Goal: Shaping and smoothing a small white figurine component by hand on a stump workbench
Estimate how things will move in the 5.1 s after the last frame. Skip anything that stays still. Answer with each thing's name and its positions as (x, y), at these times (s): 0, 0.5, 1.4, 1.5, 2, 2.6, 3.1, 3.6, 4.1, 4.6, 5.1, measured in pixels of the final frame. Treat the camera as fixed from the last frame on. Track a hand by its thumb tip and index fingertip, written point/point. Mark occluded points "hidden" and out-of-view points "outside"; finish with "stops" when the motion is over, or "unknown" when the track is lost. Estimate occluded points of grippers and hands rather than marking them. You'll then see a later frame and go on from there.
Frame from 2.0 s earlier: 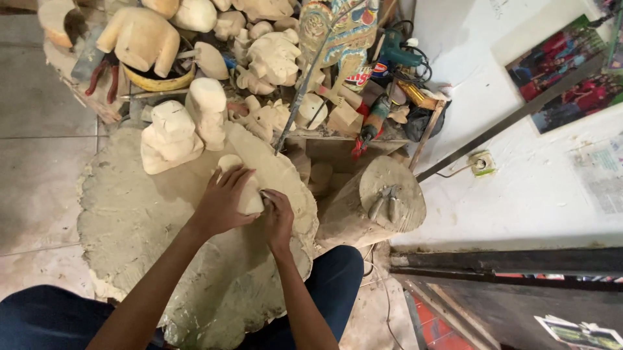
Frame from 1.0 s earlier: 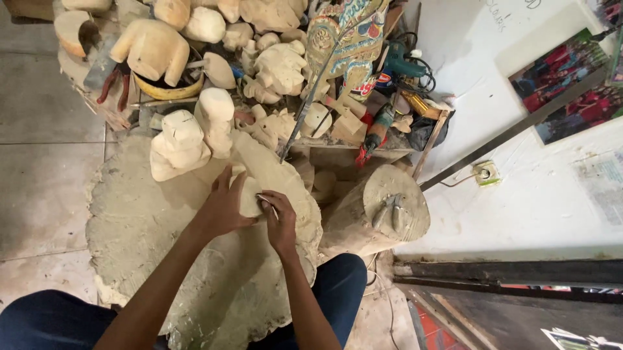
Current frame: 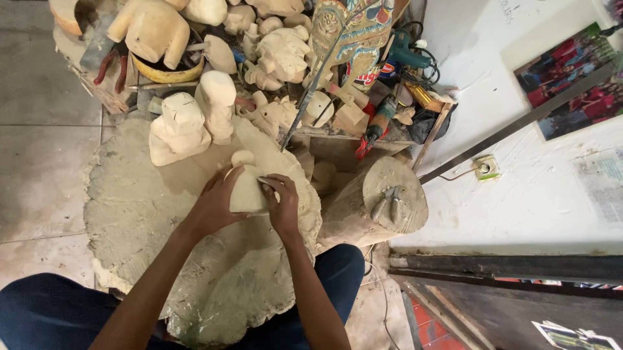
small folded piece of sandpaper: (265, 183) (267, 183) (258, 180) (260, 182) (248, 178) (255, 173) (264, 187) (261, 186) (255, 185) (254, 184) (261, 185)
left hand: (252, 215)/(245, 164) (255, 210)/(243, 168) (254, 212)/(230, 160) (253, 212)/(231, 160) (255, 214)/(234, 164) (255, 213)/(232, 163) (255, 212)/(235, 161) (257, 211)/(238, 159) (258, 213)/(238, 161) (257, 213)/(238, 163) (257, 214)/(228, 171)
right hand: (266, 184)/(259, 177) (270, 184)/(261, 176) (261, 182)/(254, 178) (264, 184)/(256, 176) (249, 182)/(244, 175) (253, 174)/(249, 168) (268, 191)/(259, 183) (264, 187)/(257, 180) (256, 189)/(251, 181) (257, 188)/(249, 180) (263, 188)/(256, 180)

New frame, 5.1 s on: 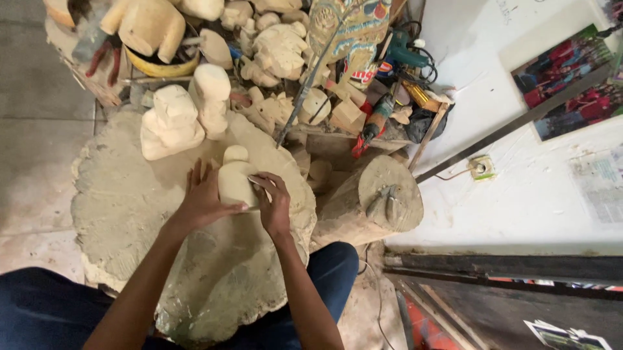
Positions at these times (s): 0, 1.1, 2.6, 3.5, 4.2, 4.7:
small pale carved wooden figurine: (237, 180) (248, 170) (248, 169) (252, 173) (245, 180) (249, 183)
small folded piece of sandpaper: (254, 182) (253, 170) (256, 173) (262, 175) (272, 176) (270, 177)
left hand: (250, 212)/(221, 167) (257, 204)/(243, 158) (255, 201)/(243, 159) (252, 203)/(247, 160) (253, 200)/(236, 150) (266, 197)/(238, 144)
right hand: (257, 184)/(250, 176) (257, 177)/(250, 168) (261, 178)/(252, 170) (263, 177)/(256, 174) (274, 180)/(270, 173) (270, 182)/(266, 175)

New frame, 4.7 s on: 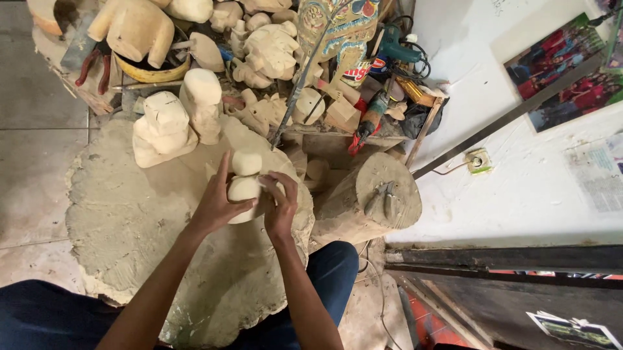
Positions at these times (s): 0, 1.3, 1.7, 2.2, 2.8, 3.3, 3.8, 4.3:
small folded piece of sandpaper: (264, 181) (264, 183) (248, 184) (254, 186) (267, 187) (253, 187) (254, 184) (257, 190)
left hand: (261, 201)/(231, 149) (250, 208)/(222, 158) (247, 208)/(222, 158) (254, 210)/(224, 158) (256, 174)/(251, 152) (232, 170)/(227, 157) (221, 166)/(214, 157) (223, 170)/(220, 152)
right hand: (264, 186)/(260, 179) (267, 187)/(261, 179) (254, 193)/(245, 185) (259, 192)/(252, 185) (270, 191)/(265, 183) (258, 195)/(249, 188) (259, 191)/(253, 186) (257, 195)/(251, 191)

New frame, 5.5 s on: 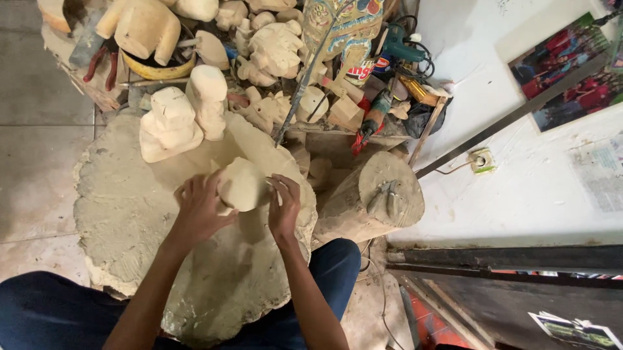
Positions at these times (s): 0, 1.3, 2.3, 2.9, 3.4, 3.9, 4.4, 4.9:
small pale carved wooden figurine: (237, 187) (237, 195) (239, 193) (239, 196) (239, 196) (241, 196) (242, 194) (246, 197)
small folded piece of sandpaper: (270, 183) (249, 185) (260, 182) (254, 189) (258, 185) (263, 189) (267, 182) (270, 179)
left hand: (238, 215)/(222, 172) (253, 217)/(243, 163) (254, 216)/(239, 162) (251, 224)/(241, 167) (250, 225)/(237, 165) (250, 224)/(235, 165) (254, 220)/(233, 164) (252, 225)/(239, 167)
right hand: (271, 186)/(268, 180) (250, 189)/(245, 183) (262, 184)/(257, 179) (256, 193)/(250, 186) (257, 188)/(251, 182) (266, 195)/(261, 188) (267, 187)/(266, 179) (269, 182)/(266, 175)

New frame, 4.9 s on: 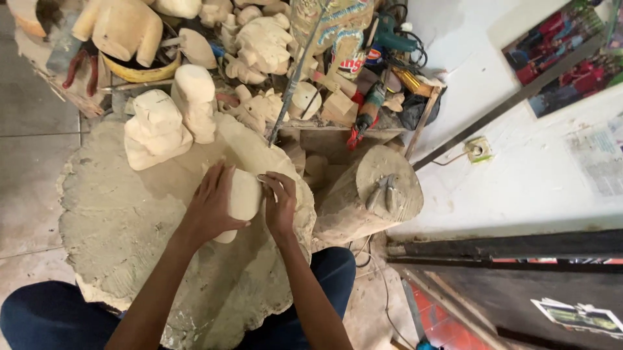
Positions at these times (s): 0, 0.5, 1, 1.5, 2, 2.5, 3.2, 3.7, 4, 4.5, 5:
small folded piece of sandpaper: (263, 180) (263, 182) (263, 180) (263, 182) (255, 187) (252, 191) (260, 182) (262, 179) (263, 182) (256, 188) (257, 187)
left hand: (248, 229)/(230, 169) (253, 225)/(232, 164) (232, 213)/(214, 156) (217, 202)/(220, 154) (245, 213)/(246, 165) (253, 215)/(243, 164) (254, 210)/(247, 161) (258, 208)/(254, 161) (253, 208)/(251, 162) (250, 205)/(250, 160) (252, 202)/(250, 158)
right hand: (262, 182)/(258, 176) (265, 182)/(260, 176) (267, 184)/(262, 176) (267, 183)/(261, 177) (262, 189)/(253, 181) (256, 196)/(248, 190) (266, 188)/(257, 181) (267, 184)/(261, 179) (267, 186)/(260, 182) (258, 191)/(252, 186) (264, 188)/(256, 185)

